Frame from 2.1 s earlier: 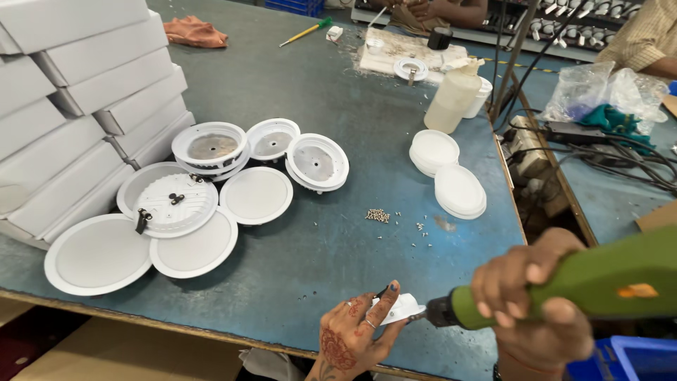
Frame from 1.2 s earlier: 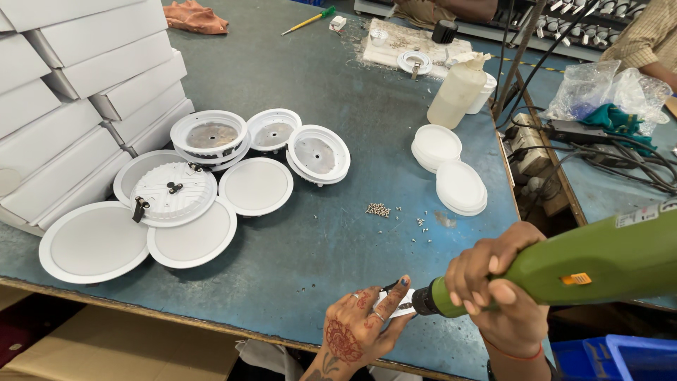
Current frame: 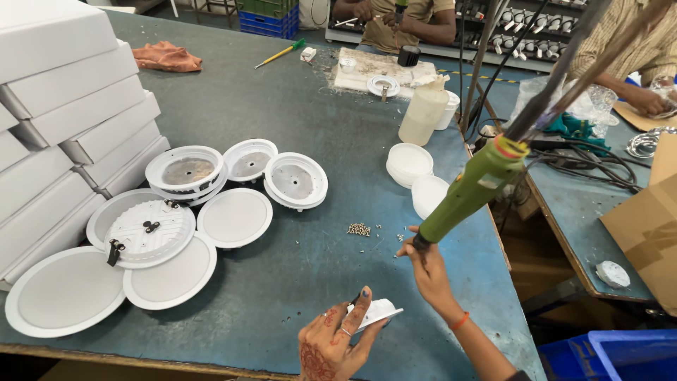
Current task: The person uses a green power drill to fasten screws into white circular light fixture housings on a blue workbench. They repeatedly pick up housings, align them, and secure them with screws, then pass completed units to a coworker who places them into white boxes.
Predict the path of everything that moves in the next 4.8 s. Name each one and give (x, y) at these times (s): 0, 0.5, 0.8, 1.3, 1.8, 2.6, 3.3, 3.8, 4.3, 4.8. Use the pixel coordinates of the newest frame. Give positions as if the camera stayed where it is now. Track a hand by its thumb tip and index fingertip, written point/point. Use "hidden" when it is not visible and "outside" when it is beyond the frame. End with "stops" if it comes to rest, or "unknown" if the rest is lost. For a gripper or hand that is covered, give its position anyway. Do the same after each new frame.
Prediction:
green power drill: (471, 190) (588, 187) stops
white round light housing: (372, 314) (354, 312) (353, 321) (340, 313) (328, 321) (280, 272) (245, 146) stops
white diffuser disc: hidden hidden (351, 328) (339, 316) (329, 323) (360, 307) (387, 323) (475, 271) (441, 197) (430, 200)
white round light housing: (234, 218) (234, 218) (234, 218) (234, 218) (234, 218) (234, 218) (234, 218) (234, 218) (240, 218) (270, 256)
white diffuser disc: (234, 217) (234, 217) (234, 217) (234, 217) (234, 217) (234, 217) (234, 217) (234, 217) (240, 215) (270, 254)
left hand: (383, 322)/(368, 289) (355, 318)/(314, 279) (327, 311)/(312, 291) (309, 302)/(305, 291) (310, 295)/(300, 282) (245, 277)/(240, 262) (211, 133)/(194, 131) (248, 135)/(215, 130) (259, 233)/(253, 204) (280, 273)/(283, 243)
right hand: (409, 243)/(402, 231) (385, 277)/(382, 257) (368, 324)/(370, 296) (372, 298)/(378, 268) (355, 316)/(367, 285) (373, 307)/(378, 283) (400, 308)/(392, 292) (500, 267)/(505, 250) (448, 198)/(457, 184) (450, 254)/(457, 237)

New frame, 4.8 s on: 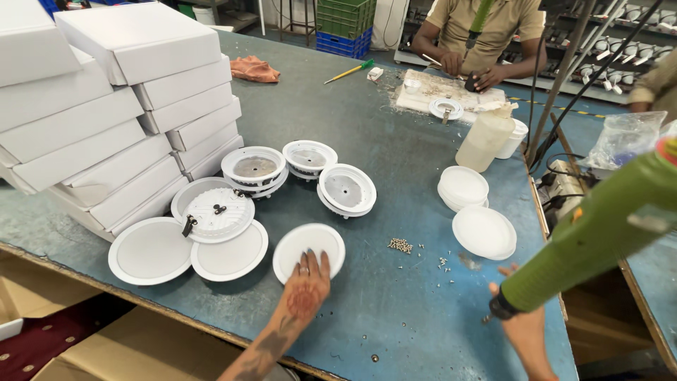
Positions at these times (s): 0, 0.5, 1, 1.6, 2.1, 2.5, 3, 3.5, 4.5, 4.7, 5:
green power drill: (587, 233) (587, 233) (587, 233) (587, 233) (524, 220) (521, 215) (495, 226) (501, 229) (489, 220) (495, 218) (552, 215)
white round light housing: (309, 254) (374, 337) (376, 320) (378, 322) (372, 320) (375, 333) (377, 333) (380, 333) (378, 330) (379, 331) (380, 336)
left hand: (316, 272)/(322, 245) (368, 354)/(372, 316) (364, 329)/(362, 287) (387, 326)/(379, 293) (382, 313)/(383, 295) (385, 341)/(385, 339) (388, 341)/(390, 337) (391, 344)/(393, 339) (389, 338)/(391, 329) (392, 340)/(394, 330) (389, 344)/(388, 331)
right hand: (487, 286)/(498, 270) (389, 348)/(393, 317) (395, 342)/(399, 315) (445, 334)/(449, 309) (512, 241)/(512, 237) (459, 269)/(459, 271) (425, 267)/(431, 270) (428, 271)/(434, 272) (424, 265)/(430, 267) (429, 260)/(433, 264) (467, 248)/(467, 242)

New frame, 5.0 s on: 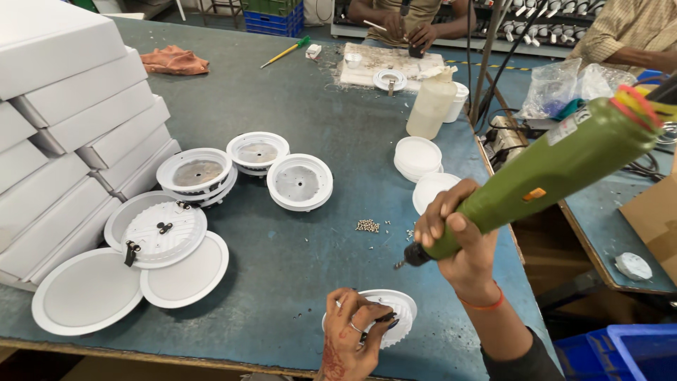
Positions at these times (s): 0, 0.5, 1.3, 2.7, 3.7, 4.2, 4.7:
green power drill: (540, 175) (511, 184) (511, 184) (511, 184) (511, 184) (511, 184) (435, 143)
white round light housing: (378, 317) (374, 313) (364, 289) (357, 333) (369, 326) stops
left hand: (386, 322)/(385, 311) (376, 315)/(373, 300) (367, 304)/(344, 256) (358, 354)/(359, 309) (370, 333)/(377, 302) (371, 338)/(367, 312) (376, 331)/(370, 299)
right hand: (452, 218)/(448, 211) (392, 292)/(381, 282) (387, 243)/(392, 217) (386, 340)/(380, 317) (380, 301)/(379, 305) (463, 233)/(590, 215) (412, 160)/(440, 116)

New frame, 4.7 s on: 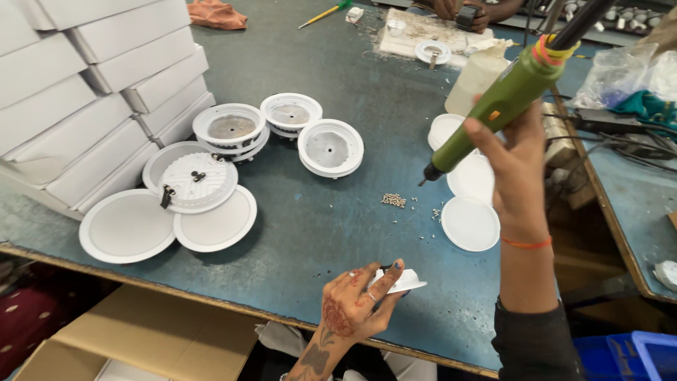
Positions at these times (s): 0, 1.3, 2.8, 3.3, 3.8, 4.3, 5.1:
green power drill: (497, 109) (556, 231) (623, 210) stops
white round light housing: (394, 282) (389, 282) (390, 274) (362, 269) (361, 245) (305, 232) (342, 137)
white diffuser disc: hidden hidden hidden hidden hidden (378, 275) (395, 289)
left hand: (400, 292)/(401, 261) (397, 292)/(401, 264) (405, 289)/(413, 257) (365, 270)/(344, 243) (381, 257)/(358, 231) (277, 233)/(273, 224) (334, 126)/(285, 111)
right hand: (466, 127)/(502, 84) (511, 251)/(502, 225) (420, 283)/(406, 274) (414, 253)/(416, 247) (397, 253)/(375, 248) (401, 271)/(403, 249) (421, 278)/(421, 260)

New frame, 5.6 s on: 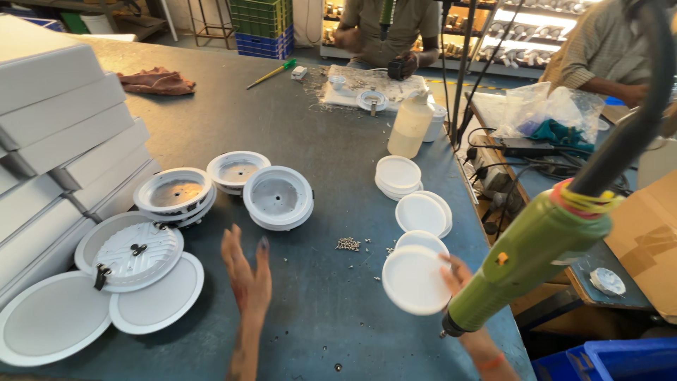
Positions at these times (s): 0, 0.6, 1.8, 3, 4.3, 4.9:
green power drill: (524, 259) (524, 259) (524, 259) (524, 259) (493, 231) (509, 245)
white diffuser disc: (417, 279) (391, 171) stops
ribbed white light housing with black clips: (139, 255) (139, 255) (196, 290) (367, 334) (379, 304) (376, 304)
left hand: (266, 240)/(236, 225) (270, 293)/(268, 286) (209, 326)/(202, 291) (393, 369)/(385, 329) (380, 278)/(373, 293) (380, 278)/(370, 299)
right hand: (441, 265)/(437, 252) (404, 149)/(415, 148) (465, 293)/(464, 283) (393, 351)/(395, 314) (418, 264)/(418, 276) (418, 275)/(420, 286)

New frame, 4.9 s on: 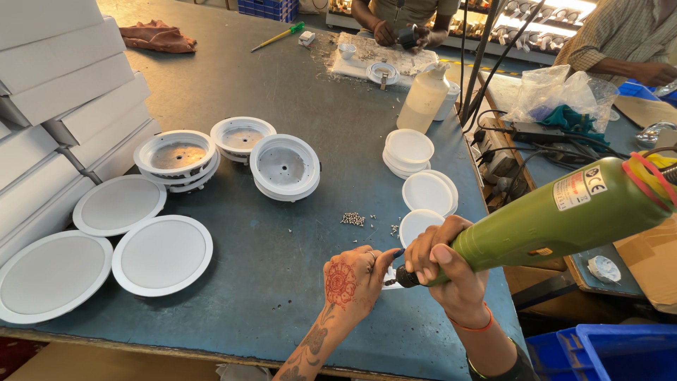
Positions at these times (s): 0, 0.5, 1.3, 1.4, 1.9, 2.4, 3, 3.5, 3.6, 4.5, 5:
green power drill: (540, 222) (529, 222) (464, 191) (453, 193) (546, 173) (546, 173) (546, 173) (458, 166) (483, 178) (535, 235) (517, 234)
ribbed white light housing with black clips: (388, 275) (388, 275) (340, 259) (341, 256) (332, 278) (346, 307) (361, 303) (372, 292) (374, 291) (371, 284) (368, 281)
left hand: (395, 251)/(383, 271) (393, 251)/(388, 264) (331, 247)/(326, 243) (334, 253)/(325, 244) (338, 294)/(310, 270) (355, 327)/(333, 287) (372, 305)/(362, 287) (365, 274)/(363, 273) (366, 269)/(362, 271) (376, 261)/(361, 274) (374, 261)/(364, 269)
right hand: (442, 247)/(442, 259) (433, 249)/(437, 259) (416, 242)/(418, 215) (399, 247)/(400, 225) (368, 276)/(371, 245) (369, 320)/(368, 282) (375, 317)/(375, 276) (414, 188)/(433, 166) (433, 195)/(446, 179) (459, 248)/(464, 238) (426, 250)/(443, 238)

